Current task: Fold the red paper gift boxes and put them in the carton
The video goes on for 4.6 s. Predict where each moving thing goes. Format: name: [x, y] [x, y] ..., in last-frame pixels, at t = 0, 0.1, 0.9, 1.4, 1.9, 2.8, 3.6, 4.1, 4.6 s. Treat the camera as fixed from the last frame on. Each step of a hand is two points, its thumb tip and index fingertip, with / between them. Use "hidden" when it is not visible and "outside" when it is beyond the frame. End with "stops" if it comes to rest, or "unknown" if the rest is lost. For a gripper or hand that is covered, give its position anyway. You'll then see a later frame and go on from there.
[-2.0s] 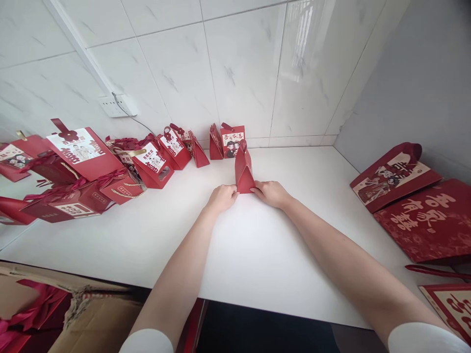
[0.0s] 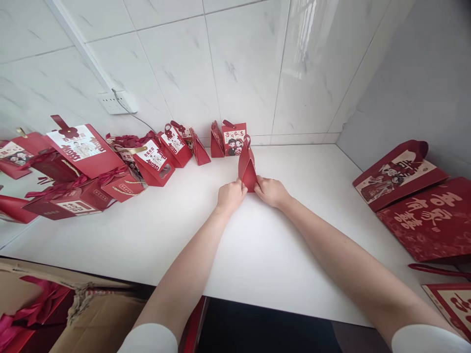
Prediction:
plain red gift box with window and red strap: [247, 169] [247, 169] [254, 165] [248, 169] [247, 174] [252, 160] [250, 163] stops
left hand: [242, 185]/[240, 187] [242, 186]/[240, 188] [235, 178]/[240, 180] [233, 171]/[237, 176] [234, 172]/[237, 186] unknown
right hand: [256, 184]/[257, 186] [256, 185]/[257, 186] [260, 172]/[268, 156] [266, 169]/[266, 172] [265, 169]/[264, 180] [269, 167]/[260, 166] [256, 179]/[268, 158] [258, 178]/[261, 156] [249, 187]/[257, 159]

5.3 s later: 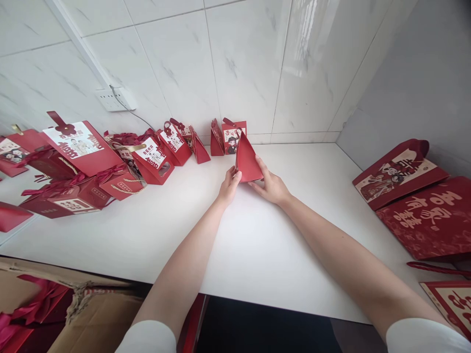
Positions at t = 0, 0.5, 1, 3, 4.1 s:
plain red gift box with window and red strap: [247, 162] [248, 164] [245, 161] [236, 171] [221, 181]
left hand: [239, 172]/[237, 165] [232, 175]/[230, 166] [239, 173]/[232, 167] [216, 165]/[228, 162] [227, 164]/[209, 173]
right hand: [251, 183]/[258, 157] [258, 174]/[272, 152] [263, 169]/[268, 161] [257, 177]/[255, 169] [250, 192]/[242, 195]

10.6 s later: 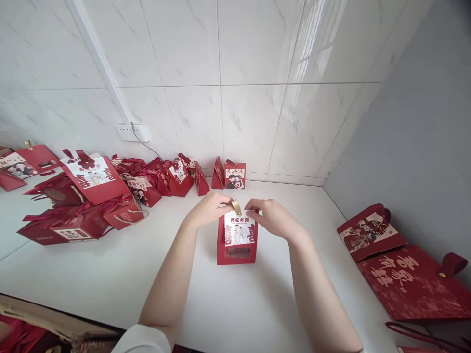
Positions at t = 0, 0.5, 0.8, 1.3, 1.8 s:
red gift box with white illustrated card and gold strap: [238, 238] [246, 241] [246, 235] [243, 221] [244, 218]
left hand: [235, 208]/[239, 214] [240, 222]/[238, 228] [244, 215]/[245, 220] [238, 206]/[242, 207] [240, 209]/[242, 211]
right hand: [250, 212]/[248, 215] [264, 220]/[259, 228] [262, 214]/[258, 220] [256, 206]/[245, 203] [259, 213]/[244, 196]

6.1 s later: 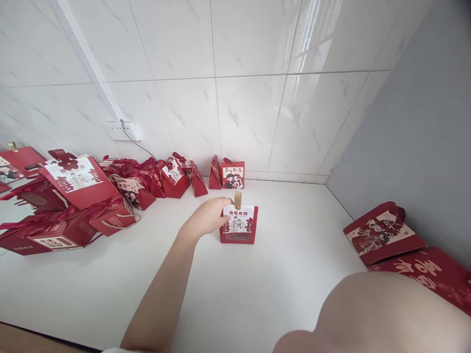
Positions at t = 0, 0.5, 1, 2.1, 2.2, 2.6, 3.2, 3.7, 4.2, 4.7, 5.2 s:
red gift box with white illustrated card and gold strap: [239, 225] [240, 219] [242, 208] [247, 203] [247, 202] [246, 203] [245, 204] [245, 204] [245, 204] [245, 204] [253, 194]
left hand: [229, 214]/[233, 214] [232, 214]/[231, 194] [234, 209]/[236, 203] [230, 205]/[235, 205] [233, 207]/[233, 201] [237, 211]/[236, 217] [242, 220]/[239, 225] [242, 222]/[239, 229] [244, 221]/[237, 229] [240, 216]/[236, 225] [223, 201]/[226, 194]

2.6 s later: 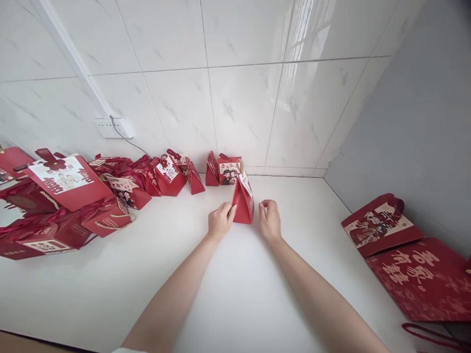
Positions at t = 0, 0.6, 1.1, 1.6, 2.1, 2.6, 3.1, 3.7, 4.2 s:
red gift box with white illustrated card and gold strap: [243, 199] [243, 200] [242, 200] [243, 200] [242, 200] [250, 190] [245, 193] [244, 207] [245, 200]
left hand: [235, 207]/[234, 214] [240, 217]/[237, 222] [240, 218]/[237, 226] [242, 217]/[235, 226] [238, 213]/[234, 221] [220, 198]/[222, 191] [225, 200]/[227, 196] [231, 202]/[230, 211] [235, 211]/[237, 208]
right hand: [263, 204]/[261, 206] [251, 213]/[252, 215] [251, 213]/[254, 219] [249, 215]/[254, 219] [250, 213]/[252, 220] [256, 209]/[256, 217] [255, 208]/[255, 211] [262, 205]/[259, 208] [262, 203]/[255, 207]

